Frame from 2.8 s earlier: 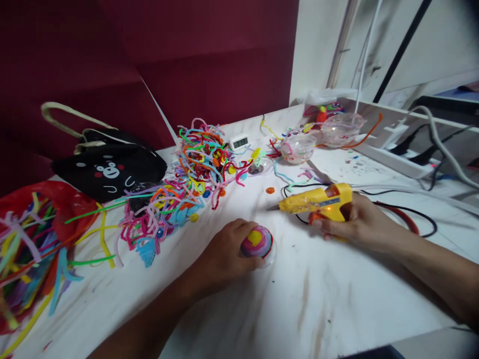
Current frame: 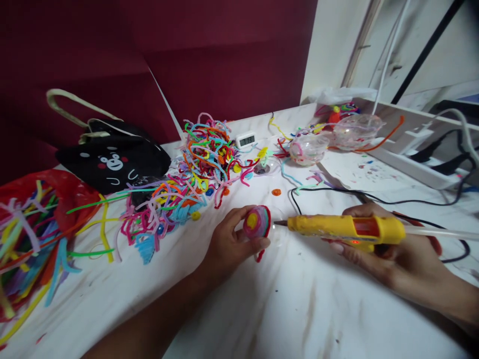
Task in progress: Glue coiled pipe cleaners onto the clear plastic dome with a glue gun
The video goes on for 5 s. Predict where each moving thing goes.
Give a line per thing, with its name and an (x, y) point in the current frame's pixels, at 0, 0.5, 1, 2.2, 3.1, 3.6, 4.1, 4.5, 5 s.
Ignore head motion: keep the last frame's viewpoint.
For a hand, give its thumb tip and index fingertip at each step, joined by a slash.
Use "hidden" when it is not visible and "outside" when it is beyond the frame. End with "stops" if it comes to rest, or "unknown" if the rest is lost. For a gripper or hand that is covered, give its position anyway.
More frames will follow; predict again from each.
yellow hot glue gun: (356, 228) (353, 227) (331, 220) (319, 219) (319, 220) (326, 212) (305, 213) (290, 214) (291, 216)
clear plastic dome with coiled pipe cleaners: (257, 223) (254, 224) (259, 236) (260, 237) (260, 237) (261, 238) (263, 237) (263, 238) (263, 241)
left hand: (272, 240)/(259, 210) (267, 239)/(256, 213) (267, 251)/(262, 225) (267, 255)/(262, 227) (266, 254)/(262, 227) (268, 252)/(261, 227) (271, 250)/(263, 231) (271, 250)/(263, 231) (254, 249)/(269, 234)
right hand: (334, 248)/(333, 240) (334, 250)/(333, 240) (323, 243)/(321, 235) (313, 236)/(309, 227) (314, 238)/(310, 230) (315, 235)/(318, 229) unknown

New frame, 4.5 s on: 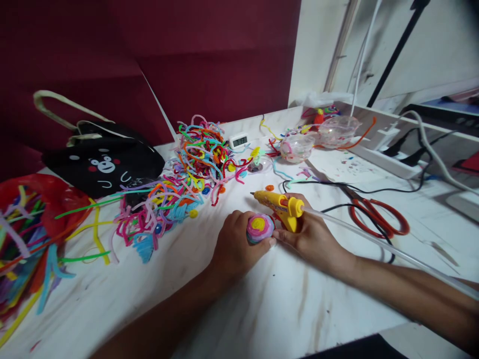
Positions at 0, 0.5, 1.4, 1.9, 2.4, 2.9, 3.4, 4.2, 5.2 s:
yellow hot glue gun: (283, 204) (283, 207) (284, 207) (286, 206) (285, 205) (285, 205) (284, 206) (284, 207) (321, 202)
clear plastic dome with coiled pipe cleaners: (260, 228) (260, 230) (262, 236) (264, 239) (266, 239) (268, 244) (269, 245) (269, 250) (265, 233)
left hand: (267, 240)/(259, 223) (251, 238)/(264, 225) (252, 240)/(252, 229) (257, 246)/(250, 229) (259, 248)/(267, 222) (264, 258)/(273, 227) (266, 260)/(276, 227) (265, 269)/(278, 234) (267, 250)/(268, 219)
right hand: (274, 230)/(275, 206) (276, 233)/(277, 204) (275, 233)/(274, 206) (277, 233)/(276, 210) (278, 234)/(270, 207) (278, 235)/(271, 210) (279, 232)/(270, 208) (279, 234)/(267, 206) (321, 220)/(319, 226)

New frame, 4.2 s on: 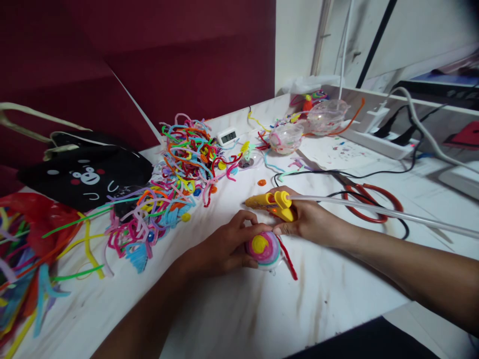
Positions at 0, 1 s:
yellow hot glue gun: (275, 202) (311, 194)
clear plastic dome with coiled pipe cleaners: (263, 248) (257, 231)
left hand: (260, 268)/(271, 230) (261, 249)/(260, 216)
right hand: (271, 231)/(257, 203) (312, 213)/(311, 219)

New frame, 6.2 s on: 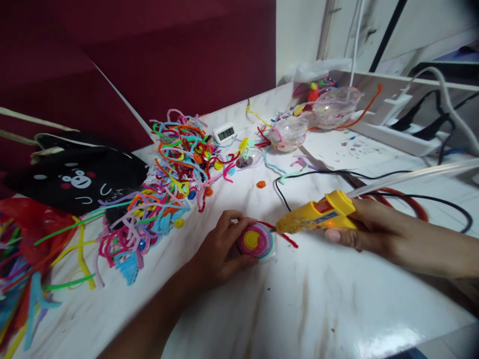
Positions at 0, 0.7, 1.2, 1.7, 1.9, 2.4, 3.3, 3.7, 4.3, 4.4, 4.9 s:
yellow hot glue gun: hidden hidden (313, 187) (302, 192) stops

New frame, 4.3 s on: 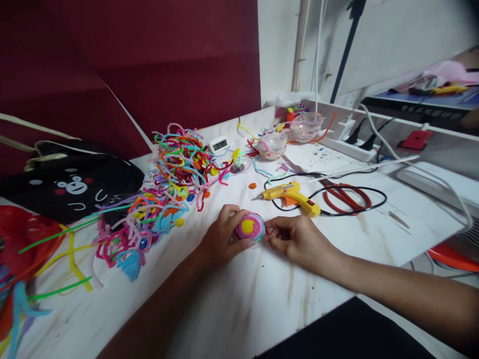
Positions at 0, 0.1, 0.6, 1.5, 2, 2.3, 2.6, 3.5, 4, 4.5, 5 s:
left hand: (254, 241)/(251, 216) (254, 242)/(251, 216) (254, 241)/(251, 216) (255, 241)/(252, 217) (253, 241)/(252, 216) (253, 243)/(251, 216) (252, 241)/(251, 217) (249, 243)/(251, 215) (245, 245)/(248, 214) (239, 241)/(245, 211) (239, 239)/(247, 214)
right hand: (270, 240)/(267, 242) (269, 240)/(266, 243) (272, 249)/(266, 251) (268, 242)/(259, 238) (265, 240)/(258, 234) (265, 239)/(262, 236) (266, 237)/(264, 233) (257, 237)/(254, 231) (254, 241)/(245, 224) (252, 241)/(245, 221) (254, 239)/(252, 229)

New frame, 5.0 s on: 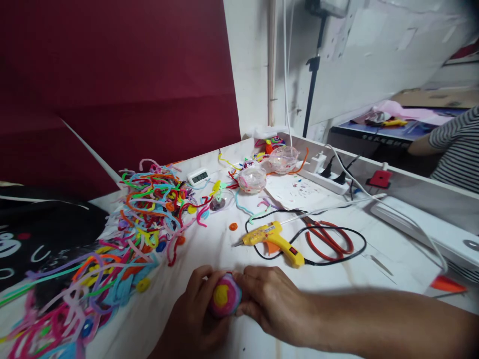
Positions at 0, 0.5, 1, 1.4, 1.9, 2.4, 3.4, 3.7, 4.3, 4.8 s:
left hand: (219, 309)/(228, 275) (221, 310)/(229, 274) (226, 309)/(229, 271) (227, 314)/(230, 272) (230, 313)/(230, 275) (229, 315)/(230, 276) (232, 309)/(230, 274) stops
right hand: (236, 313)/(234, 294) (233, 312)/(229, 291) (241, 309)/(224, 293) (244, 308)/(222, 291) (246, 304)/(237, 304) (248, 303)/(240, 305) (248, 299)/(247, 307) (248, 298)/(244, 296) (248, 299)/(236, 290) (249, 297)/(244, 300)

